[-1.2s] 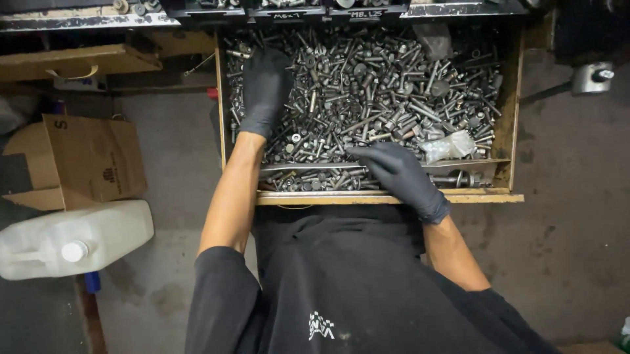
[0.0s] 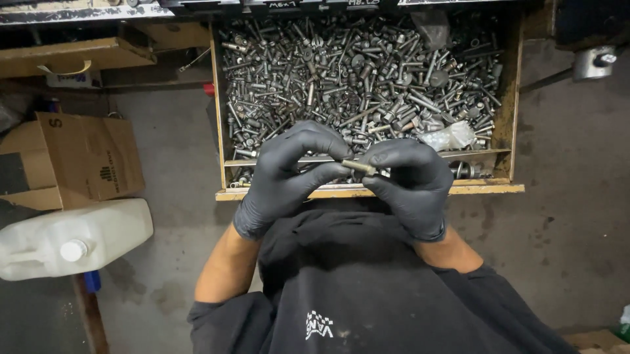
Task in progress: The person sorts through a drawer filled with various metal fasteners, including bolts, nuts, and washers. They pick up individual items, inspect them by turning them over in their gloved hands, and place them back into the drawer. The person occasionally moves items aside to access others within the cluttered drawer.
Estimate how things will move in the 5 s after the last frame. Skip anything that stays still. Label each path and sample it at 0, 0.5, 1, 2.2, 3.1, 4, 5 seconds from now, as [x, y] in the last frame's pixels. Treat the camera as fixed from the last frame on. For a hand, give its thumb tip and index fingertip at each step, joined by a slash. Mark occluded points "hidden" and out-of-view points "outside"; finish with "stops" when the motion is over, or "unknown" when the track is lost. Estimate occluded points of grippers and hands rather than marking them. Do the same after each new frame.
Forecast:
thick yellowish metal bolt: [358, 167] [383, 52] hidden hidden hidden hidden hidden
left hand: [350, 170]/[348, 155] [278, 114]/[276, 105] [236, 115]/[236, 106] [301, 149]/[296, 139] [219, 100]/[220, 88] [259, 81]/[256, 78] [216, 78]/[220, 69]
right hand: [357, 178]/[376, 160] [374, 58]/[389, 46] [337, 69]/[332, 65] [304, 148]/[305, 130] unknown

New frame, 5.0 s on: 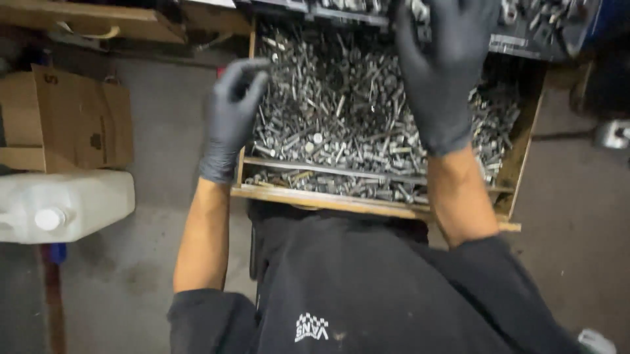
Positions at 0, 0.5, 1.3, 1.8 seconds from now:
silver hex bolt: hidden hidden [359, 145] [364, 162]
left hand: [267, 77]/[272, 68] [298, 71]/[296, 63] [359, 148]/[356, 122] [370, 171]/[373, 143]
right hand: [403, 9]/outside [382, 84]/[375, 72] [362, 156]/[375, 144] [361, 178]/[375, 161]

